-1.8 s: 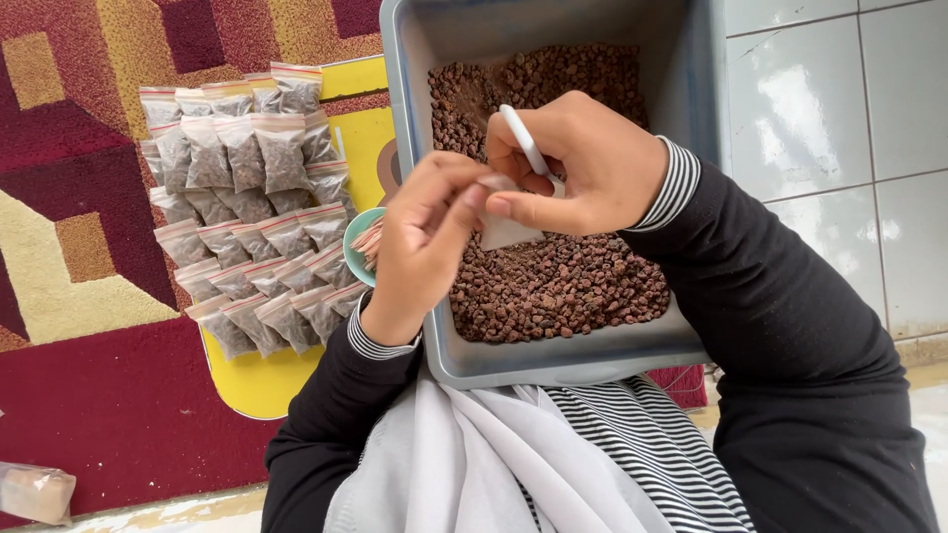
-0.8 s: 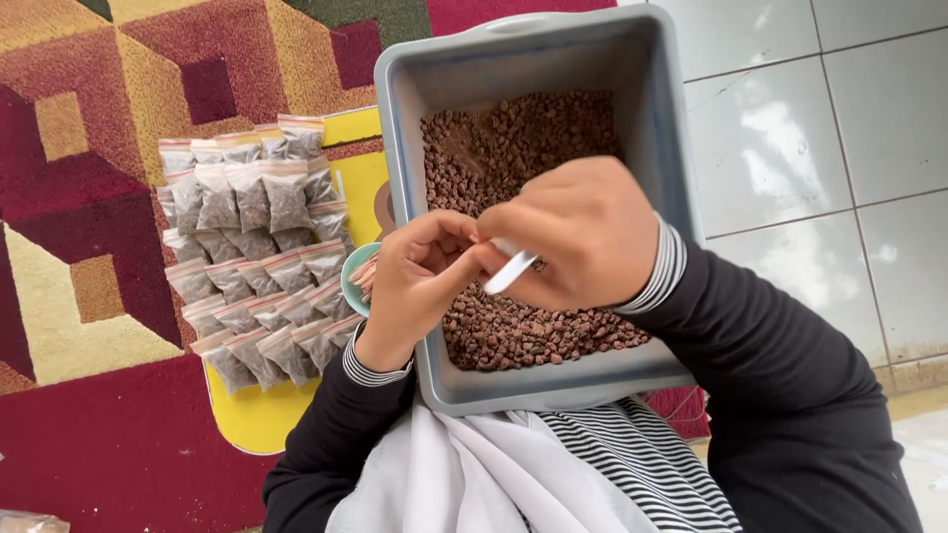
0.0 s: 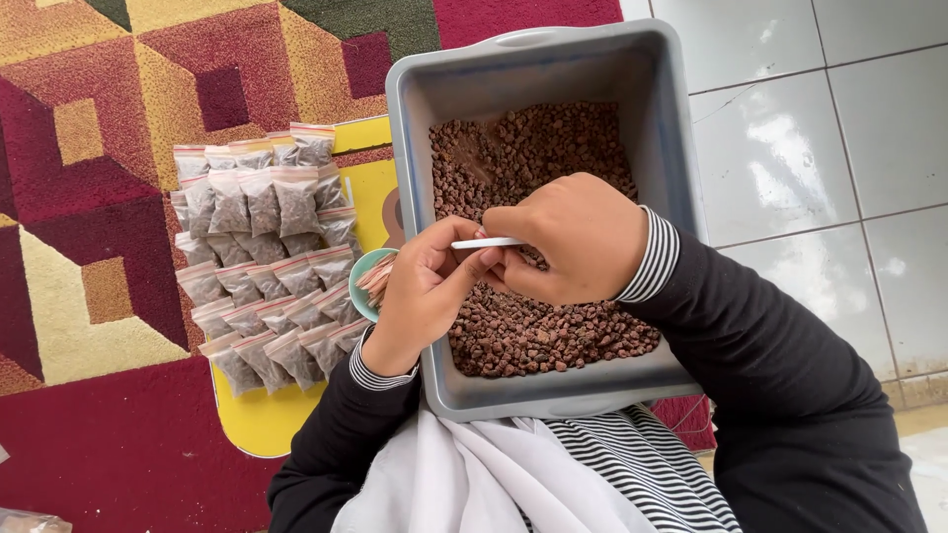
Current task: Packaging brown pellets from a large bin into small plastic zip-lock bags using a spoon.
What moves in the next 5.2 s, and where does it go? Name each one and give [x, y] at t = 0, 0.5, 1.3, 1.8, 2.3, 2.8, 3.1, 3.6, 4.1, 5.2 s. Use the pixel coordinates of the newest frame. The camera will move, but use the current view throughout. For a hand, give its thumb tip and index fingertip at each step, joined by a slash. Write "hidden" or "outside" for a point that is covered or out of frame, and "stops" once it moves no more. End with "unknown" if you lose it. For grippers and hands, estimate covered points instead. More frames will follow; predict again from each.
white plastic spoon: [512, 243] [525, 227] [520, 230] [521, 227] [532, 219] [547, 196] [544, 193] [550, 151] [485, 197] [488, 232]
small clear zip-lock bag: [487, 252] [487, 238] [493, 239] [492, 230] [489, 217] [498, 223] [499, 217] [499, 230] [505, 237] [496, 232]
left hand: [491, 251]/[497, 244] [482, 244]/[497, 241] [481, 248]/[498, 249] [483, 247]/[498, 250] [486, 244]/[498, 250] [492, 247]/[488, 258] [530, 271]/[473, 203] [517, 243]/[508, 218] [524, 250]/[523, 215] [518, 245]/[512, 223]
right hand: [510, 254]/[513, 252] [509, 246]/[503, 254] [501, 260]/[502, 266] [500, 271]/[508, 267] [509, 242]/[506, 260] [517, 219]/[519, 238] [522, 220]/[522, 220] [535, 163]/[515, 185] [492, 223]/[486, 206] [491, 216]/[475, 228]

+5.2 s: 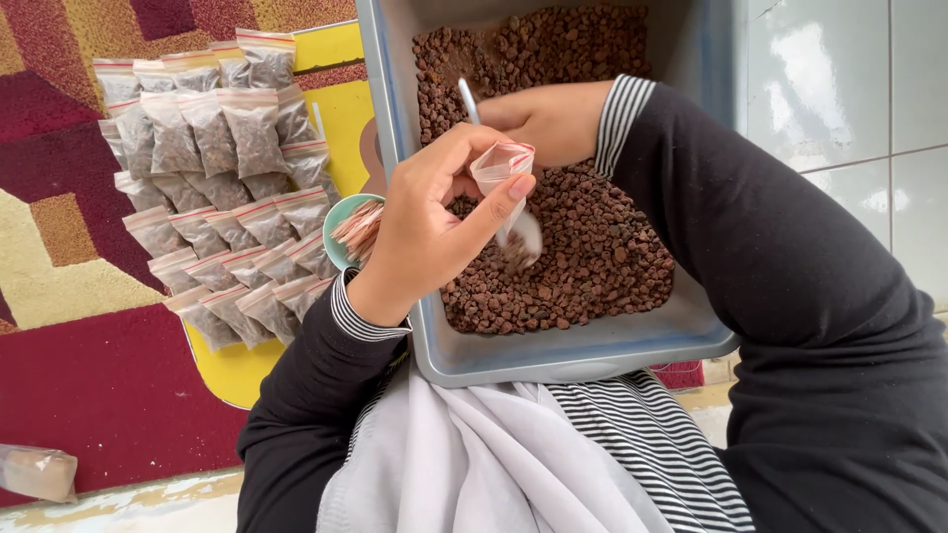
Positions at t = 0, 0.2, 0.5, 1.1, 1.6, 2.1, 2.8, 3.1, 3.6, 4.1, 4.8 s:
white plastic spoon: [490, 166] [517, 98] [552, 61] [537, 85] [523, 137] [501, 119] [469, 116] [441, 128] [462, 124] [534, 52] [583, 80]
small clear zip-lock bag: [502, 172] [509, 175] [517, 194] [516, 203] [513, 203] [504, 175] [507, 177] [502, 182] [515, 199] [533, 244] [527, 206]
left hand: [529, 189]/[522, 160] [534, 197]/[523, 163] [543, 217]/[512, 198] [539, 211]/[523, 180] [519, 210]/[524, 181] [525, 186]/[525, 159] [530, 193]/[527, 153] [528, 194]/[521, 158] [533, 213]/[528, 175] [535, 264]/[539, 224] [538, 229]/[529, 180]
right hand: [494, 146]/[475, 160] [499, 56]/[511, 92] outside/[536, 23] [519, 92]/[517, 111] [503, 142]/[507, 148] [491, 109]/[507, 115] [480, 140]/[486, 133] [471, 159]/[480, 159] [463, 136]/[483, 153] outside/[521, 28] [566, 62]/[550, 81]

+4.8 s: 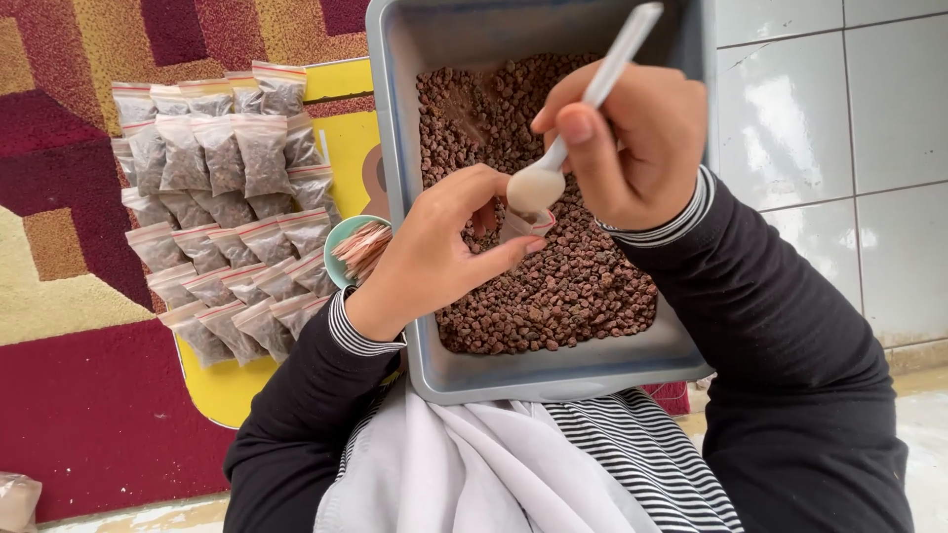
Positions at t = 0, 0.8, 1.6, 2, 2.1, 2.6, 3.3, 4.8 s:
white plastic spoon: [581, 116] [472, 136] [470, 137] [522, 88] [540, 82] [587, 95] [547, 176] [475, 154]
small clear zip-lock bag: [526, 227] [507, 194] [518, 212] [541, 281] [539, 277] [528, 235] [517, 237] [520, 230]
left hand: [536, 247]/[529, 202] [525, 205]/[517, 181] [537, 232]/[525, 191] [548, 303]/[550, 265] [546, 303]/[548, 262] [537, 261]/[520, 176] [532, 224]/[523, 175] [549, 256]/[526, 219]
right hand: [567, 100]/[551, 115] [486, 166]/[486, 160] [466, 134]/[475, 153] [524, 24]/[512, 65] [550, 7]/[529, 49] [580, 58]/[560, 95] [531, 177]/[507, 186] [471, 202]/[476, 201]

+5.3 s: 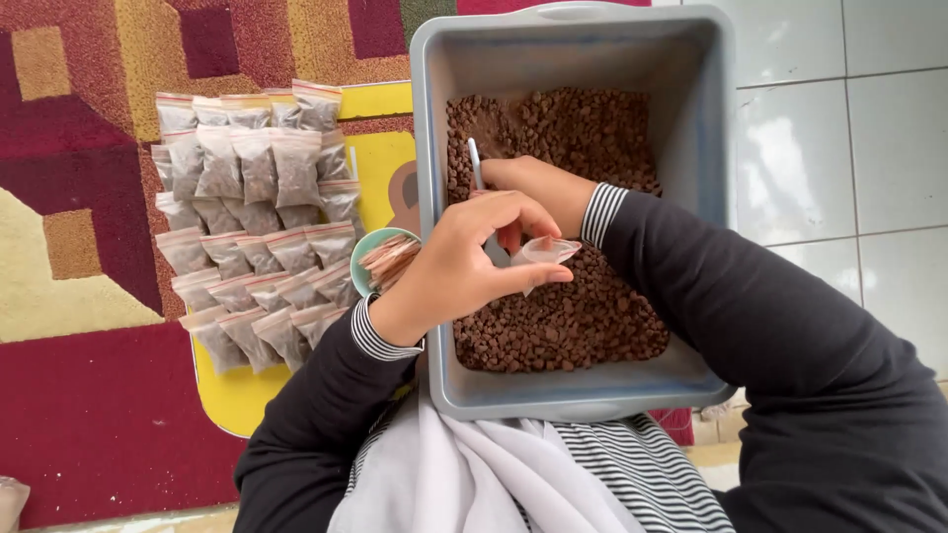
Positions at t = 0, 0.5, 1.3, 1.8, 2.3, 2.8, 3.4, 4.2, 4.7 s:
white plastic spoon: [481, 190] [542, 106] [553, 162] [565, 202] [648, 47] [496, 188] [490, 162] [630, 92] [638, 150]
small clear zip-lock bag: [542, 256] [552, 294] [541, 242] [532, 223] [542, 225] [549, 253] [550, 251] [549, 234] [548, 218]
left hand: [565, 273]/[551, 235] [563, 316]/[572, 283] [551, 242]/[546, 213] [551, 237]/[547, 230] [552, 245]/[559, 213] [555, 273]/[557, 239] [558, 280]/[567, 241] [554, 261]/[559, 203] [556, 241]/[554, 170]
right hand: [484, 202]/[490, 200] [545, 54]/[534, 85] [541, 168]/[527, 184] [559, 197]/[536, 200] [657, 11]/[623, 21] [496, 187]/[508, 189] [480, 141]/[492, 161] [657, 35]/[620, 57] [660, 129]/[614, 139]

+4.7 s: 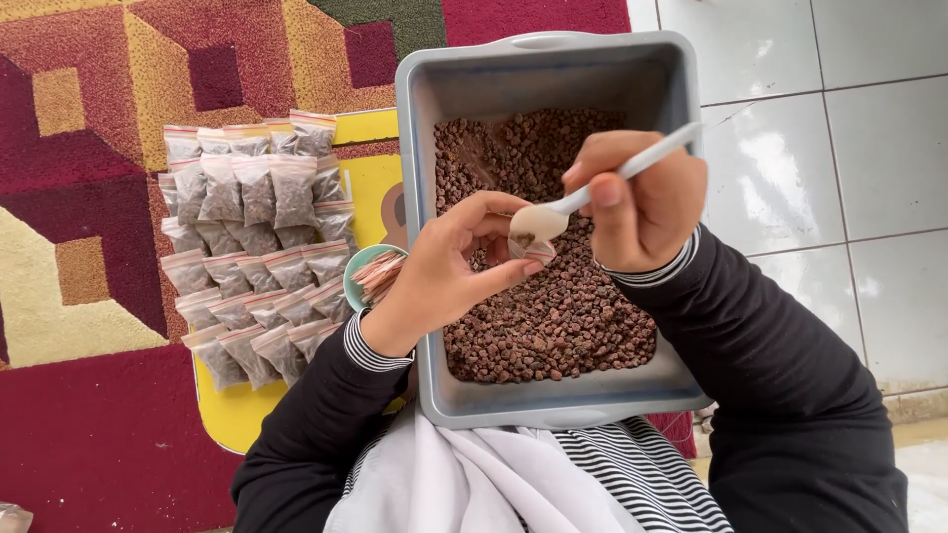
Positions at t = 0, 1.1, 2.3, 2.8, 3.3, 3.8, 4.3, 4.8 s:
white plastic spoon: [600, 185] [538, 218] [540, 212] [519, 195] [521, 213] [507, 171] [480, 206] [472, 212]
small clear zip-lock bag: [530, 250] [499, 200] [504, 222] [490, 242] [508, 244] [515, 245] [515, 249] [517, 255]
left hand: [538, 271]/[533, 207] [509, 226]/[501, 187] [519, 237]/[531, 212] [520, 243]/[498, 242] [537, 262]/[533, 224] [536, 268]/[531, 230] [537, 269]/[527, 236] [536, 272]/[527, 243]
right hand: [615, 167]/[580, 177] [492, 237]/[524, 249] [505, 252]/[524, 241] [513, 199]/[513, 198] [510, 205]/[522, 207] [498, 187]/[511, 186] [487, 221]/[493, 218] [481, 226]/[482, 225]

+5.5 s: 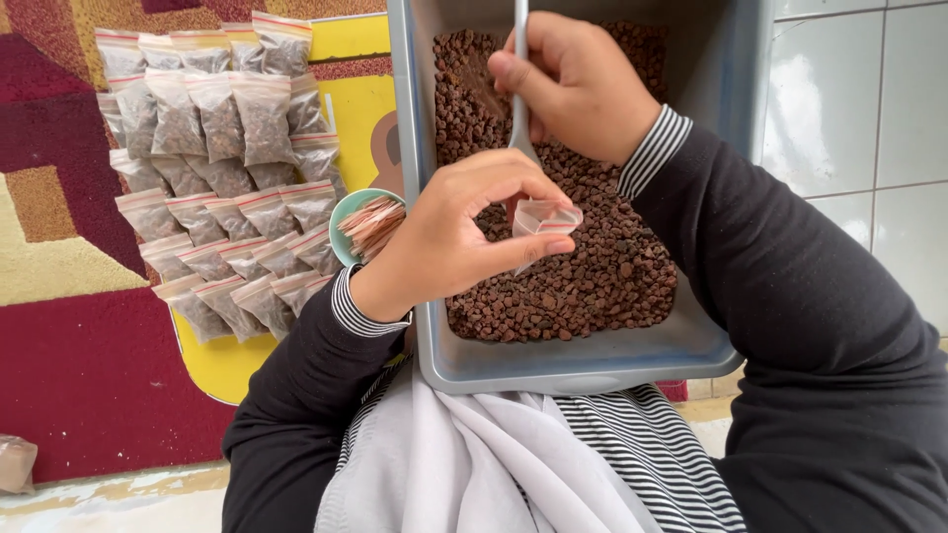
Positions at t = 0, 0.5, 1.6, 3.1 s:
white plastic spoon: [520, 86] [628, 71] [702, 65] [564, 190]
small clear zip-lock bag: [544, 225] [548, 245] [547, 213] [521, 180]
left hand: [566, 249]/[563, 217] [565, 276]/[564, 232] [544, 221]/[569, 177] [546, 213]/[535, 177]
right hand: [502, 68]/[507, 77] outside/[624, 16] [715, 41]/[667, 27] [508, 212]/[556, 205]

